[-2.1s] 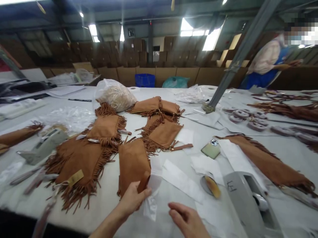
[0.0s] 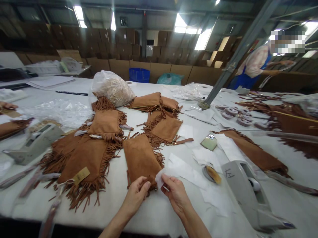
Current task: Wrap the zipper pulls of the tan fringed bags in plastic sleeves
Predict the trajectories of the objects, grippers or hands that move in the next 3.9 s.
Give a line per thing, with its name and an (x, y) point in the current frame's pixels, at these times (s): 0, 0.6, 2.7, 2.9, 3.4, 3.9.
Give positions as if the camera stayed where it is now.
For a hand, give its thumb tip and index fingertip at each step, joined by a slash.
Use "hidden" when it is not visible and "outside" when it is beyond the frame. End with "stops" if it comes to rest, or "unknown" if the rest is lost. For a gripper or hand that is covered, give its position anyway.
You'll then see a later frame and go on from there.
white translucent wrapping sheet: (161, 178) (162, 180) (164, 184) (163, 184) stops
left hand: (151, 181)/(152, 183) (155, 179)/(147, 186) (152, 191)/(149, 190) (152, 190)/(150, 190) (154, 191)/(149, 192) (154, 191)/(150, 193)
right hand: (162, 174)/(162, 177) (154, 184)/(156, 192) (162, 183)/(162, 188) (160, 183)/(160, 190) (159, 183)/(155, 190) (157, 185)/(150, 193)

